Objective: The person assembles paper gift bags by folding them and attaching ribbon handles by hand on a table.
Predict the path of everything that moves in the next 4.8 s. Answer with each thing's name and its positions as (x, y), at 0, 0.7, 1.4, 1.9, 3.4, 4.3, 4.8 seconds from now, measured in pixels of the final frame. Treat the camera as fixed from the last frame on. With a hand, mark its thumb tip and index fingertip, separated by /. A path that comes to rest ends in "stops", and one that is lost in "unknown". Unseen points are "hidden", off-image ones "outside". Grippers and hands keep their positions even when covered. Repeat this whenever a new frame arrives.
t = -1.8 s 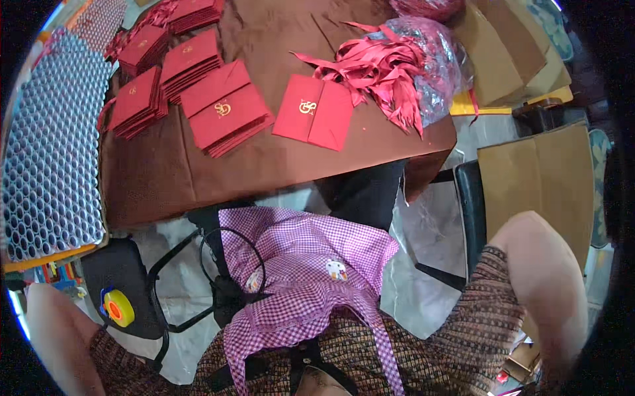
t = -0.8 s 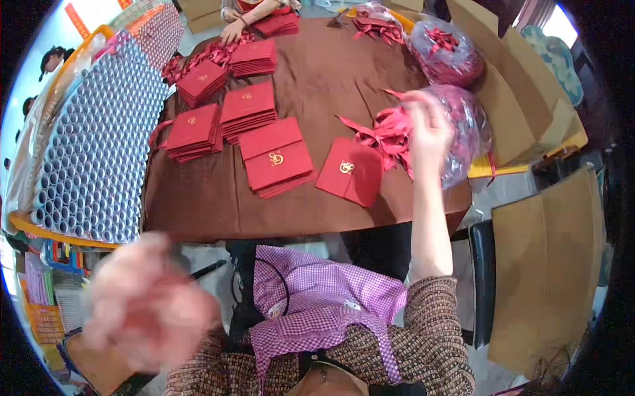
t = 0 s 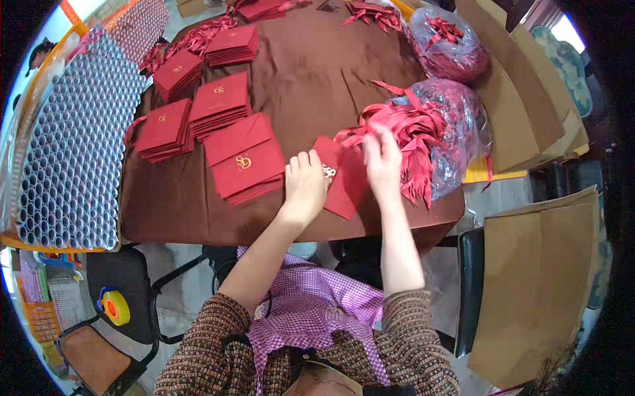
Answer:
red paper gift bag: (337, 178) (346, 198) (338, 203) (335, 203) (356, 211) (345, 229) (357, 224)
red satin ribbon: (355, 133) (377, 169) (382, 193) (382, 196) (368, 206) (366, 229) (336, 178)
left hand: (329, 179)/(319, 158) (329, 183)/(329, 168) (332, 187)/(335, 171) (331, 189)/(334, 171) (334, 181)/(338, 174) (344, 192)/(345, 189) (312, 168)/(314, 170)
right hand: (372, 136)/(372, 127) (356, 190)/(356, 186) (342, 181)/(347, 183) (339, 183)/(345, 186) (348, 175)/(345, 170) (359, 197)/(355, 193) (374, 190)/(369, 186)

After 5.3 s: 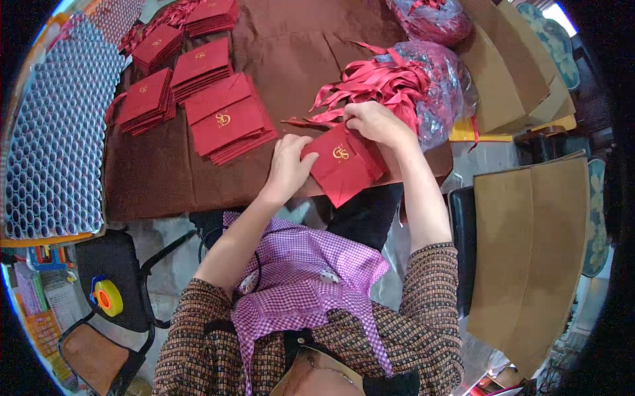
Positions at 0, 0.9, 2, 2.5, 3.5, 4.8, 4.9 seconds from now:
red paper gift bag: (342, 162) (306, 169) (322, 156) (324, 158) (330, 149) (327, 151) (325, 152)
red satin ribbon: (316, 123) (329, 168) (345, 144) (350, 148) (336, 134) (334, 135) (327, 134)
left hand: (311, 152)/(304, 134) (268, 174)/(263, 171) (289, 162)/(288, 153) (292, 162)/(292, 153) (301, 162)/(300, 154) (301, 170)/(302, 161) (302, 170)/(304, 161)
right hand: (352, 124)/(350, 119) (367, 145)/(367, 142) (379, 151)/(386, 151) (371, 160)/(365, 155) (318, 165)/(320, 160) (326, 163)/(320, 152) (326, 161)/(318, 150)

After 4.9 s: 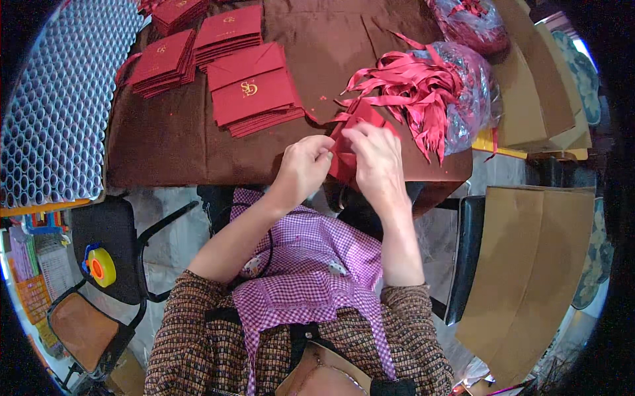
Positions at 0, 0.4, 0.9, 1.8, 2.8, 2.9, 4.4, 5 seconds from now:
red paper gift bag: (355, 139) (354, 171) (353, 170) (353, 174) (350, 198) (351, 206) (341, 189) (342, 153)
red satin ribbon: (359, 121) (352, 167) (351, 174) (348, 175) (332, 168) (328, 163) (341, 133) (310, 96)
red satin ribbon: hidden hidden hidden hidden hidden hidden (373, 101) (377, 85)
left hand: (327, 154)/(330, 144) (329, 155)/(335, 150) (333, 163)/(332, 160) (333, 162)/(333, 163) (317, 141)/(320, 143) (307, 130)/(312, 133) (319, 172)/(320, 158) (317, 139)/(318, 136)
right hand: (355, 149)/(349, 136) (359, 151)/(354, 149) (361, 156)/(356, 154) (356, 164)/(353, 160) (368, 189)/(361, 184) (369, 196)/(362, 190) (348, 157)/(335, 150) (372, 96)/(374, 91)

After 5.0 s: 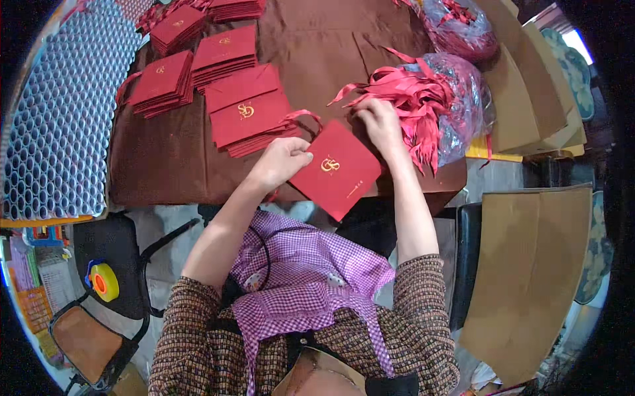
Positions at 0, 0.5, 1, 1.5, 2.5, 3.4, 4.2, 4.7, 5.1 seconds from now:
red paper gift bag: (334, 170) (328, 175) (326, 176) (326, 178) (336, 179) (340, 183) stops
red satin ribbon: (302, 116) (301, 118) (303, 115) (302, 116) (315, 118) (322, 120) stops
red satin ribbon: (365, 101) (389, 145) (391, 143) (389, 143) (389, 151) (390, 161) (378, 143) (374, 139) (374, 138)
left hand: (310, 157)/(311, 155) (319, 157)/(319, 147) (320, 156)/(321, 141) (318, 156)/(324, 143) (332, 159)/(333, 142) (341, 165)/(344, 144) (334, 165)/(340, 149) (337, 163)/(338, 145) (334, 164)/(335, 144)
right hand: (362, 112)/(363, 107) (339, 152)/(341, 147) (341, 152)/(342, 146) (335, 154)/(336, 151) (346, 154)/(350, 150) (354, 161)/(359, 160) (349, 159)/(354, 156) (354, 157)/(360, 154) (353, 159)/(360, 153)

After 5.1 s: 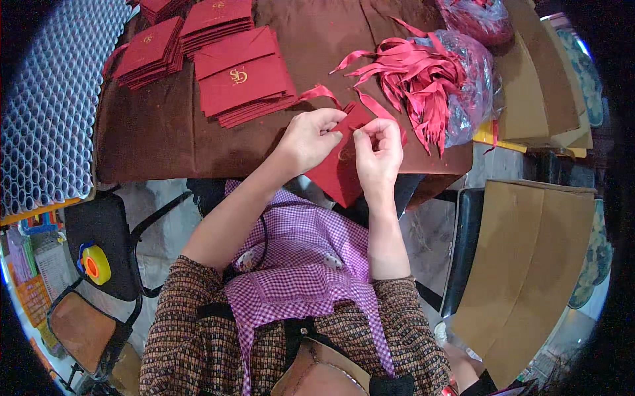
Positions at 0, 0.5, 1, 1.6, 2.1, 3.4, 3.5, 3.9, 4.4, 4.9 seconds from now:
red paper gift bag: (341, 158) (341, 160) (343, 164) (346, 156) (346, 156) (345, 167) (347, 171) (345, 163) (338, 173) (353, 171)
red satin ribbon: (320, 91) (322, 93) (322, 96) (331, 83) (342, 89) (334, 93) (335, 95) (333, 97) (326, 107) (370, 108)
red satin ribbon: (383, 112) (386, 114) (385, 115) (389, 131) (409, 158) (402, 136) (402, 136) (393, 120) (391, 130) (347, 126)
left hand: (337, 136)/(339, 115) (337, 137)/(340, 118) (338, 140)/(347, 123) (343, 135)/(354, 119) (346, 129)/(355, 118) (343, 130)/(353, 119) (343, 131)/(354, 120) (343, 124)/(349, 124) (323, 132)/(330, 128) (324, 109)/(326, 110)
right hand: (358, 132)/(366, 127) (359, 132)/(365, 130) (357, 133)/(362, 130) (385, 138)/(393, 127) (367, 133)/(371, 128) (360, 125)/(364, 121) (359, 126)/(363, 121) (356, 133)/(362, 118) (344, 144)/(351, 133) (377, 148)/(373, 143)

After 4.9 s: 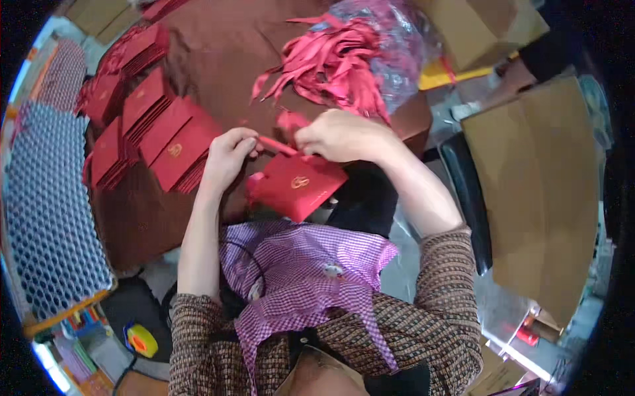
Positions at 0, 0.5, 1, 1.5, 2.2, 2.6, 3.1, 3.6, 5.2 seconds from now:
red paper gift bag: (300, 184) (299, 175) (297, 172) (293, 175) (290, 168) (289, 164) (290, 162) (291, 161) (298, 153)
red satin ribbon: (288, 121) (287, 112) (269, 118) (261, 120) (250, 125) (249, 121) (251, 119) (252, 116) (252, 122)
red satin ribbon: (279, 147) (270, 135) (306, 144) (310, 136) (296, 140) (295, 135) (295, 136) (294, 136) (291, 140)
left hand: (255, 141)/(259, 141) (239, 134)/(245, 131) (274, 173)/(264, 167) (263, 167)/(258, 163) (258, 174)/(268, 160) (260, 176)/(268, 158) (261, 175)/(267, 158) stops
right hand: (311, 154)/(308, 149) (314, 138)/(314, 134) (309, 107)/(299, 103) (302, 93)/(302, 90) (278, 171)/(284, 168) (279, 174)/(283, 170) stops

